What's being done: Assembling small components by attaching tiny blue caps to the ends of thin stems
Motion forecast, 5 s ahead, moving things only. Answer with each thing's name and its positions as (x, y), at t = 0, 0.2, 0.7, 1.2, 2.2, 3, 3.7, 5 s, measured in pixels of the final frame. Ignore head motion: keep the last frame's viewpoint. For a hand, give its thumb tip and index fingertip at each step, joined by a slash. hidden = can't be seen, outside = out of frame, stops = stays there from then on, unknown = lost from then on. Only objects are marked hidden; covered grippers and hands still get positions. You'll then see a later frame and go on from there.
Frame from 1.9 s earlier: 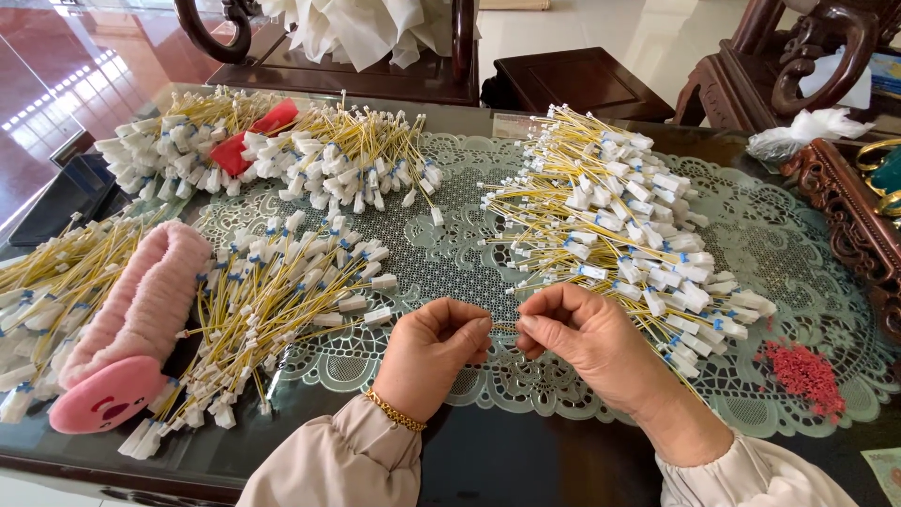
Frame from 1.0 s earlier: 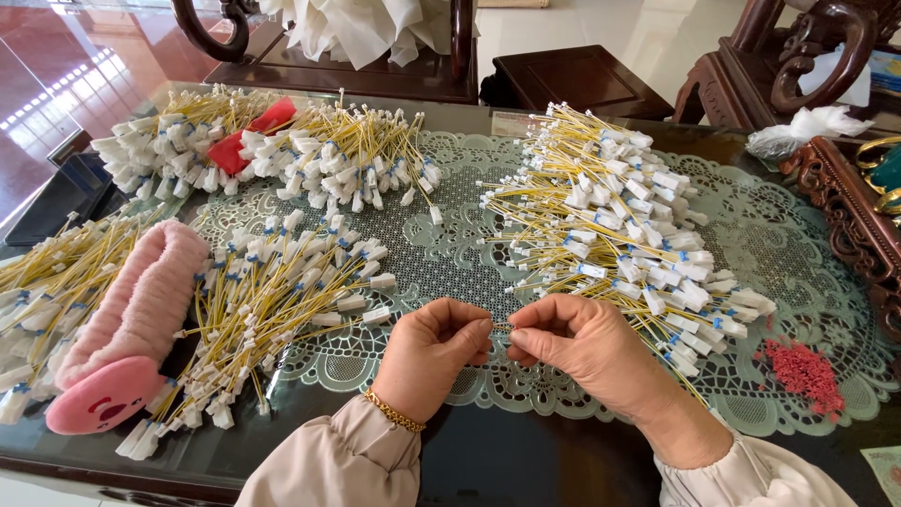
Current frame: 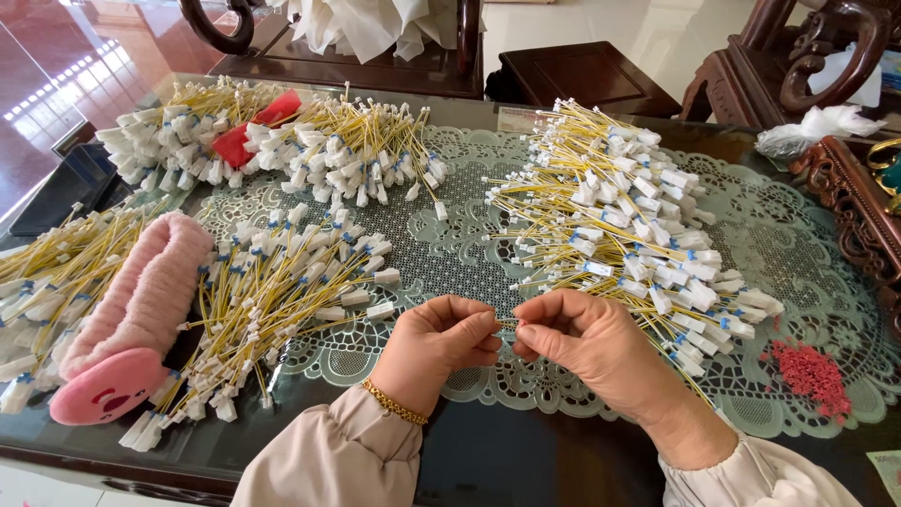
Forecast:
left hand: (492, 318)/(490, 319) (491, 317)/(490, 312) (492, 317)/(491, 307) (490, 315)/(488, 299) (492, 323)/(487, 313) (495, 331)/(486, 320) (494, 329)/(480, 329) (477, 280)/(461, 248)
right hand: (523, 333)/(516, 321) (520, 335)/(515, 324) (521, 331)/(519, 326) (520, 339)/(515, 327) (507, 330)/(502, 322) (507, 340)/(507, 334) (511, 334)/(503, 325) (602, 300)/(594, 278)

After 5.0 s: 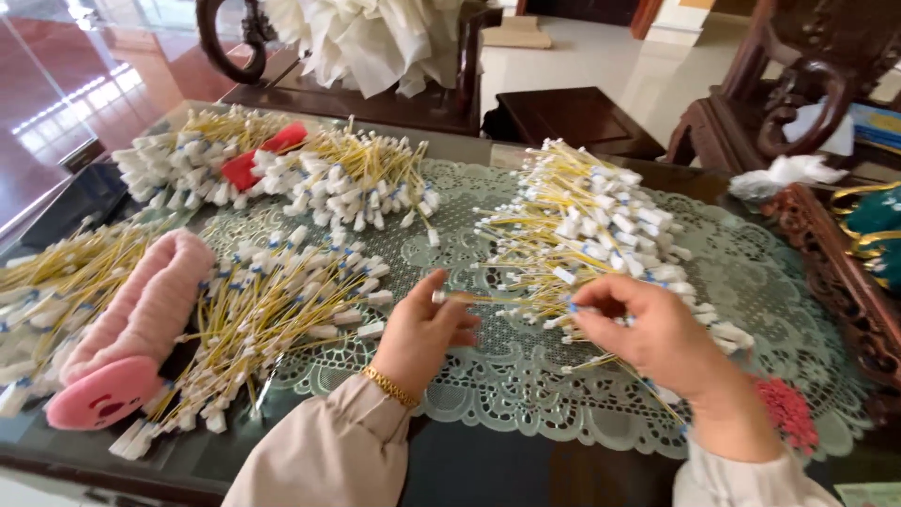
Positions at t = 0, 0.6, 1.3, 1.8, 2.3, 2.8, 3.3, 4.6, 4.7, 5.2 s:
yellow wire with white connectors and blue cap: (577, 310) (584, 314) (571, 323) (574, 323) (575, 320) (583, 332) (583, 344) (585, 347) (583, 346) (585, 315)
left hand: (463, 303)/(450, 273) (463, 309)/(467, 289) (451, 322)/(452, 320) (454, 319)/(456, 320) (452, 313)/(457, 317) (454, 308)/(458, 307) (461, 310)/(466, 316) (455, 305)/(459, 296) (457, 304)/(459, 296) (463, 294)/(463, 287)
right hand: (577, 325)/(571, 304) (590, 315)/(585, 317) (792, 437)/(774, 414) (741, 417)/(738, 413) (735, 413)/(730, 409) (731, 408)/(736, 409) (740, 402)/(730, 383) (510, 344)/(506, 332) (501, 338)/(495, 324) (493, 311)/(492, 297)

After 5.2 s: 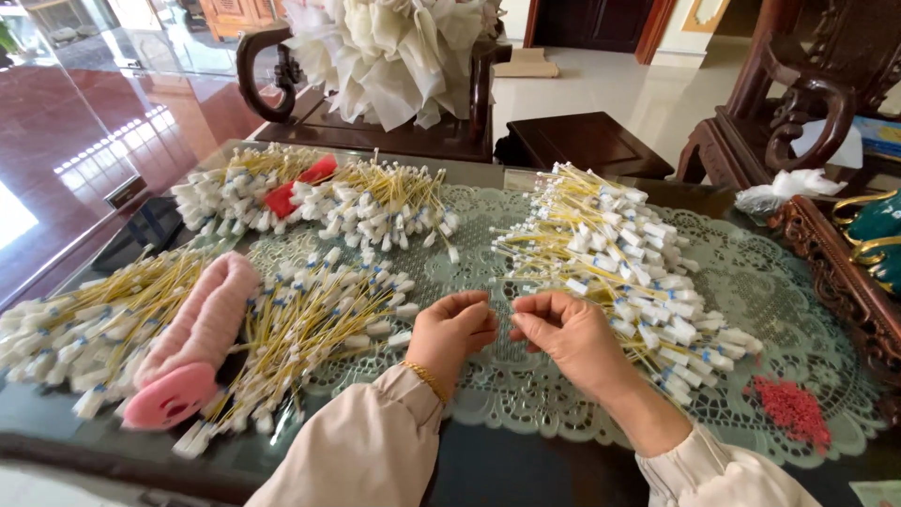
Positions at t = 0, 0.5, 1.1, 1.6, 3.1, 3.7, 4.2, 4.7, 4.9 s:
yellow wire with white connectors and blue cap: (598, 324) (594, 300) (596, 315) (596, 322) stops
left hand: (485, 308)/(485, 302) (494, 289)/(494, 286) (508, 310)/(502, 296) (510, 318)/(508, 300) stops
right hand: (513, 322)/(512, 310) (515, 297)/(510, 285) (519, 307)/(516, 297) (521, 308)/(515, 307) (524, 316)/(523, 311) (524, 316)/(522, 314) (523, 317)/(521, 318) (525, 316)/(518, 316) (531, 320)/(525, 319)

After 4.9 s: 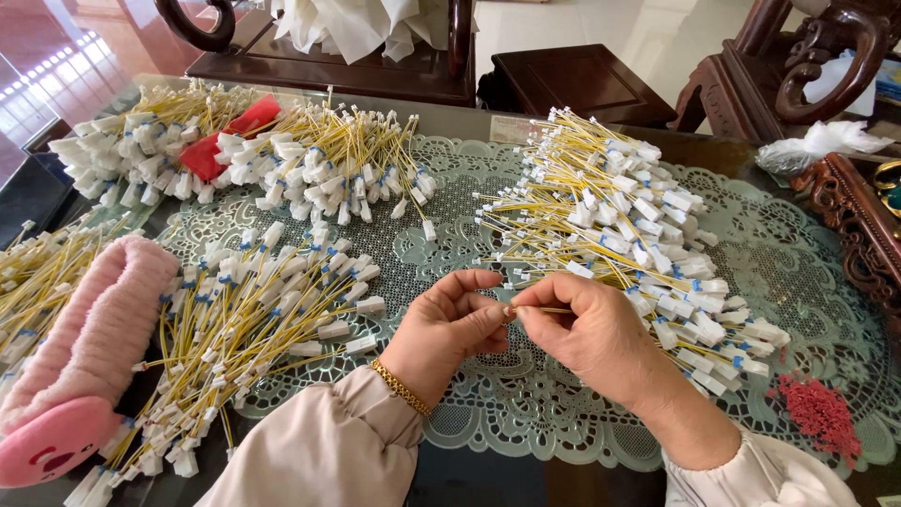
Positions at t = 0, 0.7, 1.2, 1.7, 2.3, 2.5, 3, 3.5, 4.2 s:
yellow wire with white connectors and blue cap: (612, 321) (476, 261) hidden hidden hidden hidden hidden hidden hidden
yellow wire with white connectors and blue cap: hidden hidden hidden hidden hidden (633, 233) (640, 319) (630, 347) (628, 338)
left hand: (503, 310)/(500, 285) (363, 282)/(364, 257) (359, 289)/(361, 264) (504, 267)/(495, 259) (519, 295)/(513, 272) (525, 290)/(523, 265) (523, 286)/(533, 275) (508, 283)/(512, 291) (505, 285)/(507, 284)
right hand: (526, 318)/(518, 316) (572, 259)/(563, 240) (581, 258)/(574, 249) (617, 243)/(615, 224) (608, 234)/(631, 257) (639, 225)/(640, 240) (613, 297)/(607, 287) (660, 278)/(662, 265) (792, 381)/(793, 381)

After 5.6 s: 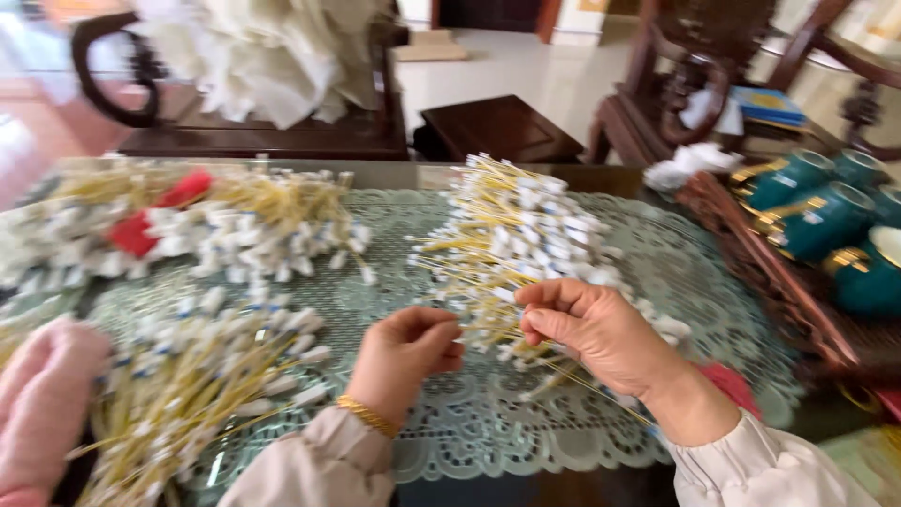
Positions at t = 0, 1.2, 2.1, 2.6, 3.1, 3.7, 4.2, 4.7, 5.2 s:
yellow wire with white connectors and blue cap: (570, 373) (556, 355) stops
right hand: (532, 319)/(521, 307) (480, 332)/(474, 322) (488, 319)/(480, 312) (479, 335)/(476, 329) (476, 343)/(471, 332) (475, 350)/(470, 331) (478, 346)/(474, 334) (480, 337)/(470, 331) (479, 334)/(466, 325)

